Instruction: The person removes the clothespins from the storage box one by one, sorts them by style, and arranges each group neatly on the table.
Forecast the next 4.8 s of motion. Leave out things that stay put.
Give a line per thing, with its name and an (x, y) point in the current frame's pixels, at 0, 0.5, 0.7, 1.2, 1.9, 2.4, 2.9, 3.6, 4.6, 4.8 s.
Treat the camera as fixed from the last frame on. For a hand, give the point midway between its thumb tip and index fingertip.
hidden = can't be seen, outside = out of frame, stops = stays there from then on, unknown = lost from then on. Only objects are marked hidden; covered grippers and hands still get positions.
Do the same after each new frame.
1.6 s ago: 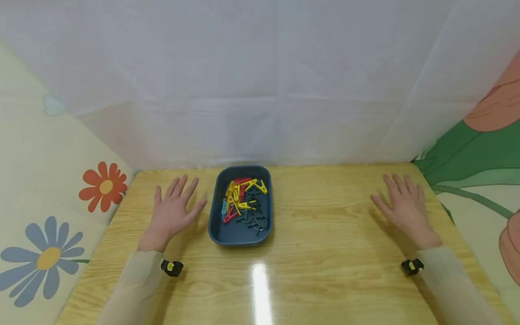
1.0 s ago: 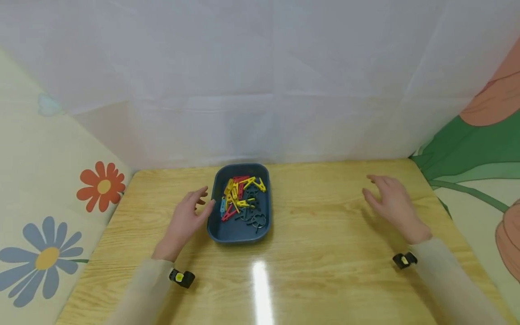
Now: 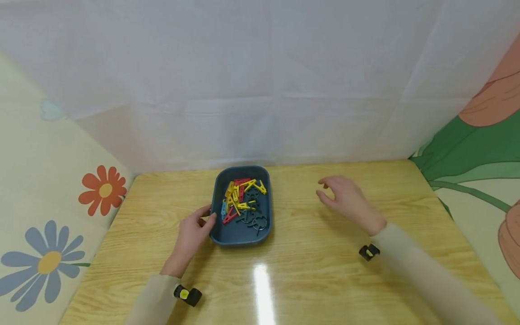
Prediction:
dark green plastic clip: hidden hidden hidden hidden (250, 204) (250, 204) (251, 202) (264, 185) (299, 174) (299, 174)
right hand: (300, 188) (268, 195) (257, 199) (239, 204) (238, 209) (238, 213) (237, 209) (251, 189) (282, 179) (281, 178)

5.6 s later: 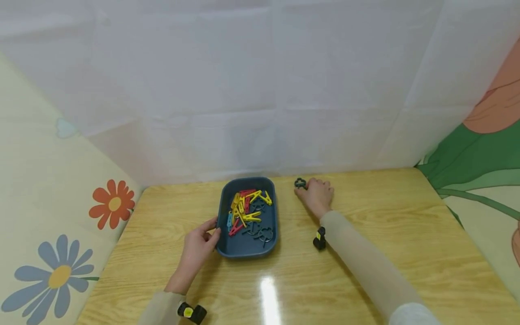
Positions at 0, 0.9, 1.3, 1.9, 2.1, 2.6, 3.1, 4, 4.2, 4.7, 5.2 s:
right hand: (283, 189) (283, 190) (284, 190) (280, 186) (273, 188) (250, 200) (241, 210) (233, 214) (235, 215) (240, 213) (239, 214)

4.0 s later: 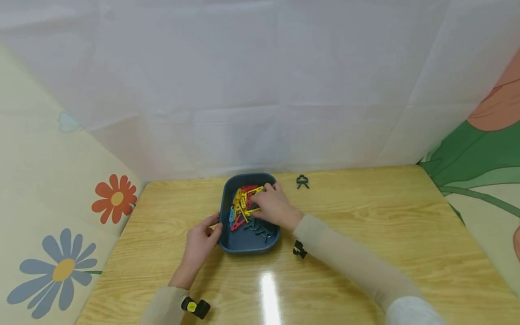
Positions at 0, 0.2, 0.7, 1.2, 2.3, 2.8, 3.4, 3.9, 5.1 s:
bright yellow clothespin: (251, 212) (251, 212) (252, 212) (252, 213) (282, 192) (300, 193) (306, 198) stops
right hand: (235, 210) (236, 211) (242, 210) (241, 210) (269, 196) (284, 199) (290, 203) (288, 204) (287, 200)

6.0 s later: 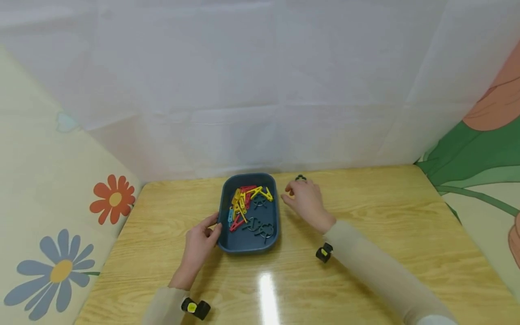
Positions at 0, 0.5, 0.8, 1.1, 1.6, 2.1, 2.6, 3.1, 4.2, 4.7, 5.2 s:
golden yellow clothespin: (239, 213) (239, 213) (239, 213) (239, 213) (239, 212) (239, 212) (242, 212) (241, 215) (256, 201) (290, 203) (307, 218)
right hand: (267, 194) (245, 202) (235, 209) (230, 216) (230, 221) (233, 215) (238, 210) (234, 213) (246, 207) (275, 210) (291, 225)

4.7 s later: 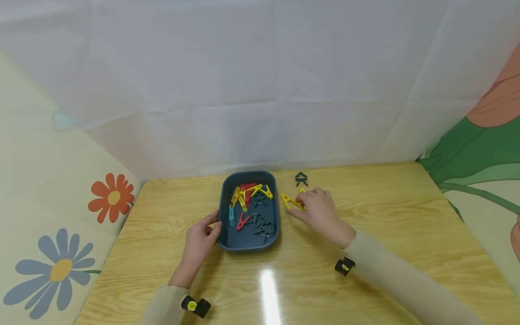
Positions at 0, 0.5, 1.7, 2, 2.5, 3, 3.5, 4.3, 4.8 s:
golden yellow clothespin: (290, 201) (307, 217) (308, 221) stops
right hand: (275, 208) (291, 223) (292, 230) (292, 229) (292, 228) (289, 211) (273, 202) (247, 196) (241, 204)

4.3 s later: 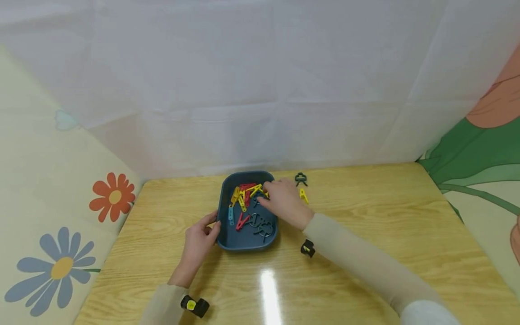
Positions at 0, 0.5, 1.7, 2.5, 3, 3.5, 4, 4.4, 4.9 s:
dark green plastic clip: (257, 201) hidden hidden hidden (253, 196) (260, 182) (288, 171) (308, 169) (318, 175)
right hand: (246, 196) (240, 204) (238, 205) (237, 205) (239, 205) (248, 187) (274, 180) (292, 177) (302, 180)

